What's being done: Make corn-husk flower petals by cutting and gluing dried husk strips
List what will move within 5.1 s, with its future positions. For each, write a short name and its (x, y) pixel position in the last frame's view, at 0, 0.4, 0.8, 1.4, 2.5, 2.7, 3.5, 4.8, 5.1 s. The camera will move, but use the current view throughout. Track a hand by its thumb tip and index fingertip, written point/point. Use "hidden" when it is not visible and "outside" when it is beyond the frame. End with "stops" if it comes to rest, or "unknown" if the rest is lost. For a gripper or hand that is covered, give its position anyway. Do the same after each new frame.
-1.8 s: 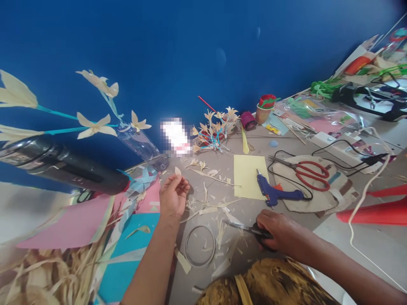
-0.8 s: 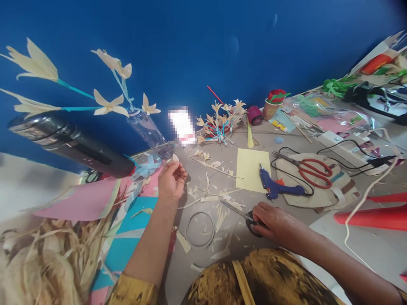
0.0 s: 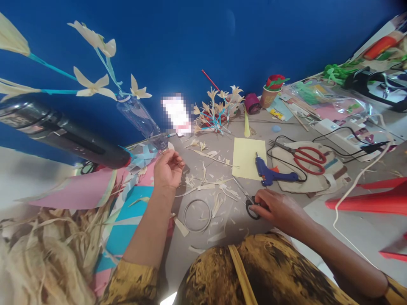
black-handled scissors: (247, 197) (249, 202) (250, 206) stops
small corn-husk petal: (170, 147) (174, 147) (171, 146) (188, 154) (221, 168) (230, 172) (245, 181) (225, 194) (227, 196)
long wooden stick: hidden hidden hidden (217, 178) (190, 162) (163, 187) stops
thin husk-wrapped stem: hidden hidden hidden hidden (227, 156) (211, 200) (204, 208) (222, 197) (222, 203)
left hand: (176, 151)/(170, 153) (178, 151)/(173, 153) (176, 150)/(169, 152) (191, 157)/(187, 158) (184, 152)/(182, 156) (217, 187)/(215, 190) (226, 181)/(227, 181) (231, 200)/(220, 199) (236, 200)/(219, 202)
right hand: (255, 205)/(260, 207) (234, 195)/(240, 198) (218, 183)/(220, 183) (215, 173)/(216, 173) (232, 169)/(235, 172) (234, 178)/(228, 175) (247, 189)/(240, 188) (220, 206)/(224, 203) (224, 208)/(222, 215)

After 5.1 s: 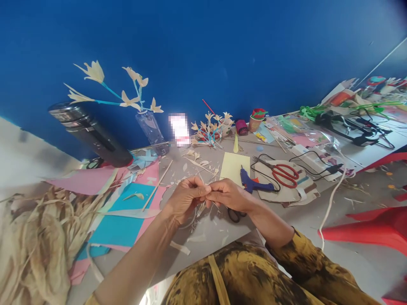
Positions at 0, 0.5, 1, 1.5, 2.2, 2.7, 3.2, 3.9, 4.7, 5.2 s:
small corn-husk petal: (207, 188) (208, 191) (207, 196) (209, 199) (204, 197) (204, 197) (205, 201) hidden hidden (203, 193)
thin husk-wrapped stem: (203, 193) (202, 207) (201, 212) (202, 214) (196, 211) (195, 212) (193, 218) hidden hidden hidden
left hand: (213, 189)/(201, 193) (209, 191)/(209, 188) (209, 195)/(196, 199) (204, 196)/(210, 197) (203, 192)/(192, 199) (197, 189)/(202, 189) (205, 196)/(204, 201) (205, 193)/(198, 202) (191, 192)/(193, 201) (201, 197)/(202, 197)
right hand: (204, 196)/(203, 206) (204, 206)/(209, 208) (204, 214)/(211, 213) (206, 214)/(211, 221) (201, 217)/(211, 213) (207, 208)/(207, 213) (207, 210)/(207, 219) (203, 201)/(202, 208) (208, 192)/(207, 198) (205, 191)/(205, 196)

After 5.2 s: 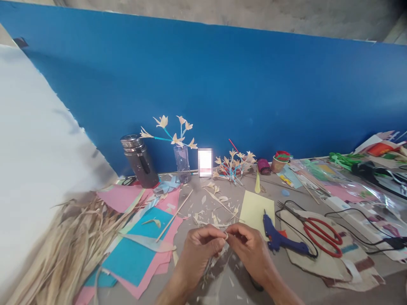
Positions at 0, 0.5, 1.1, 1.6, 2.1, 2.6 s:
right hand: (227, 234)/(227, 240) (230, 242)/(227, 249) (233, 244)/(231, 251) (230, 251)/(230, 252) (230, 240)/(229, 245) (229, 243)/(229, 255)

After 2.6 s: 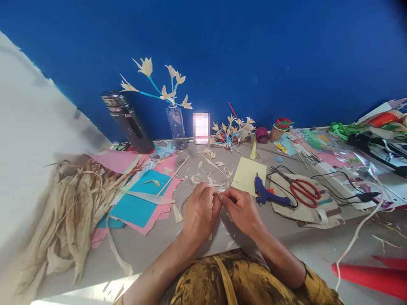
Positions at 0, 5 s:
right hand: (220, 196)/(220, 205) (215, 181)/(208, 194)

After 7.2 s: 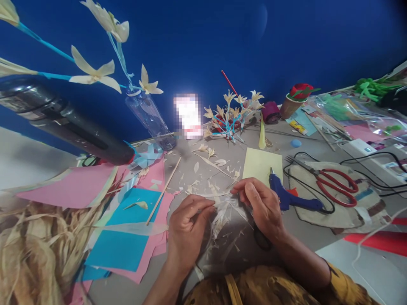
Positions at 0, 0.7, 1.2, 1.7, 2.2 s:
left hand: (211, 206)/(215, 207) (210, 207)/(210, 204) (217, 205)/(217, 211) (219, 207)/(212, 226) (220, 208)/(221, 221)
right hand: (245, 184)/(235, 191) (217, 211)/(219, 216) (218, 207)/(222, 211) (217, 212)/(216, 211) (227, 204)/(219, 196)

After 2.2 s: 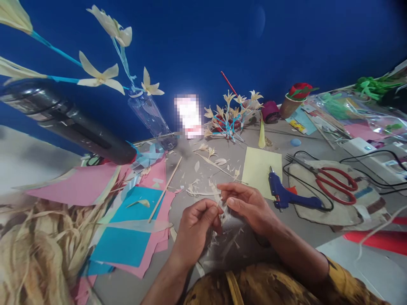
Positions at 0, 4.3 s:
left hand: (219, 205)/(221, 218) (142, 177)/(142, 182)
right hand: (226, 201)/(218, 194) (225, 222)/(222, 217)

